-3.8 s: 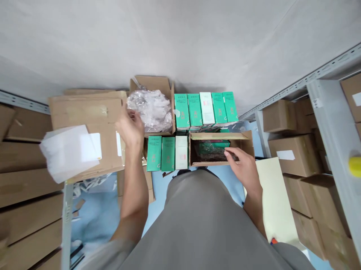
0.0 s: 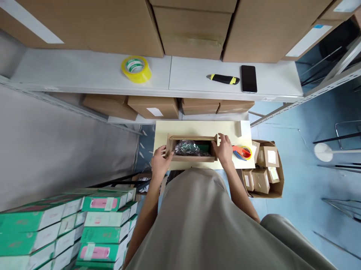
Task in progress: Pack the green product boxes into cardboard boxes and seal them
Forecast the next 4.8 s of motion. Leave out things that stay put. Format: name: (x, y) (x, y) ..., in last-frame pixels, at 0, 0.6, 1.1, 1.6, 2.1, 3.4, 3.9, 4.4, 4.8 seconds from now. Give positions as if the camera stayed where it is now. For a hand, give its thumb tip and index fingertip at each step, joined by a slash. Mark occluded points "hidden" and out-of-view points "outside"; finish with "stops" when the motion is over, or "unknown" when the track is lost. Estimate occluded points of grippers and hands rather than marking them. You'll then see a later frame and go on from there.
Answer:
orange and blue tape dispenser: (242, 152) (242, 152) (242, 152) (242, 152) (241, 151) (191, 149) (187, 150) (185, 150) (183, 150)
left hand: (170, 152)/(166, 147) (188, 166)/(182, 154) (176, 149)/(176, 146) (175, 150)/(175, 149) (175, 149)/(176, 147) (181, 145)/(183, 150) (179, 145)/(180, 147) (164, 150)/(166, 152) (174, 148)/(175, 151)
right hand: (214, 141)/(217, 135) (207, 133)/(208, 135) (209, 150)/(209, 148) (212, 148)/(211, 146) (238, 157)/(240, 153) (191, 153)/(200, 151) (187, 155)/(197, 152) unknown

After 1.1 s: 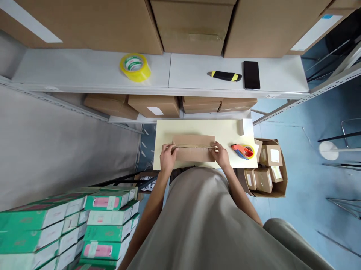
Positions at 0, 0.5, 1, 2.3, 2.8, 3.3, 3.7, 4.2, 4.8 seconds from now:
orange and blue tape dispenser: (243, 151) (243, 151) (243, 150) (192, 148) (189, 149) (187, 149) (186, 149) (187, 151) (233, 142)
left hand: (177, 149)/(177, 145) (175, 149)/(176, 148) (176, 148)/(176, 147) (181, 145)/(183, 150) (179, 144)/(181, 146) (165, 150)/(167, 151) (175, 147)/(176, 150) (178, 148)/(177, 149) (177, 149)/(176, 148)
right hand: (211, 149)/(210, 147) (214, 147)/(212, 145) (240, 156)/(242, 152) (192, 153)/(201, 150) (188, 154)/(198, 151) unknown

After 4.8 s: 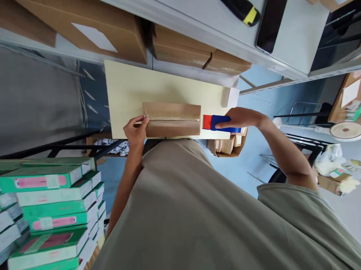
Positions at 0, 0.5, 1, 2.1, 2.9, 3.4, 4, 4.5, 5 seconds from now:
brown cardboard box with white label: (171, 120) (164, 119) (163, 119) (172, 120) (163, 108) (157, 105) (157, 100) stops
orange and blue tape dispenser: (220, 123) (218, 121) hidden (212, 122) (212, 122) (212, 122) (215, 120) (214, 120) (200, 137)
left hand: (146, 118)/(144, 116) (139, 119)/(135, 116) (137, 119)/(133, 116) (158, 118)/(152, 117) (136, 120)/(136, 114) (136, 122)/(135, 116) (162, 124)/(157, 123) (173, 124)/(169, 127) (174, 139)/(171, 138)
right hand: (214, 129)/(230, 128) (210, 126)/(220, 123) unknown

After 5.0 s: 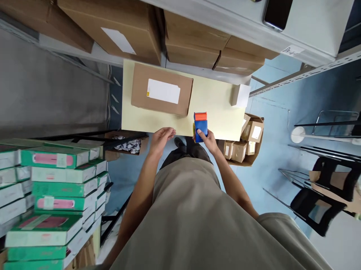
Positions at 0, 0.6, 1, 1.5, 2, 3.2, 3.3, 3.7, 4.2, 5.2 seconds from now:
brown cardboard box with white label: (162, 91) (162, 91) (162, 91) (162, 91) (162, 91) (157, 84) (157, 84) (160, 82) (162, 84) (165, 93)
orange and blue tape dispenser: (200, 126) (187, 151) (189, 155) (193, 156) (201, 148) (198, 121) (198, 121) (187, 126) (205, 135) (177, 127)
left hand: (174, 128)/(173, 130) (176, 145)/(176, 142) (182, 151)/(179, 148) (186, 156)/(182, 151) (173, 136)/(172, 137) (161, 111)/(153, 108) (159, 112)/(150, 108) (172, 101)/(154, 91) (166, 104)/(150, 89) unknown
right hand: (197, 129)/(197, 133) (185, 158)/(192, 153) (189, 165)/(196, 158) (194, 166)/(199, 158) (201, 155)/(207, 150) (194, 127)/(199, 126) (194, 127)/(199, 127) (182, 133)/(186, 131) (200, 140)/(203, 137) (180, 131)/(173, 130)

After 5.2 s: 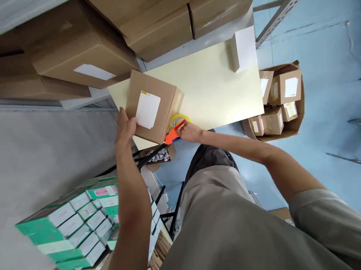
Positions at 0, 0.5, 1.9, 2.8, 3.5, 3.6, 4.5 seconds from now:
brown cardboard box with white label: (147, 99) (152, 102) (140, 104) (146, 106) (144, 103) (144, 102) (138, 99)
orange and blue tape dispenser: (177, 130) hidden (180, 126) (198, 88) (204, 93) stops

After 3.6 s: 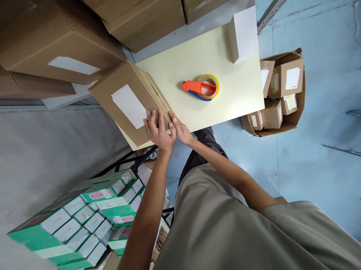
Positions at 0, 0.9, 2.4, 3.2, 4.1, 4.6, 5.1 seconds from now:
brown cardboard box with white label: (133, 101) (133, 105) (150, 111) (156, 111) (140, 112) stops
orange and blue tape dispenser: (201, 88) (201, 88) (201, 88) (201, 88) (173, 48) hidden outside
left hand: (171, 122)/(160, 109) (140, 93)/(135, 85) (112, 124)/(132, 114) (145, 141)/(127, 124) (152, 75)/(157, 79) unknown

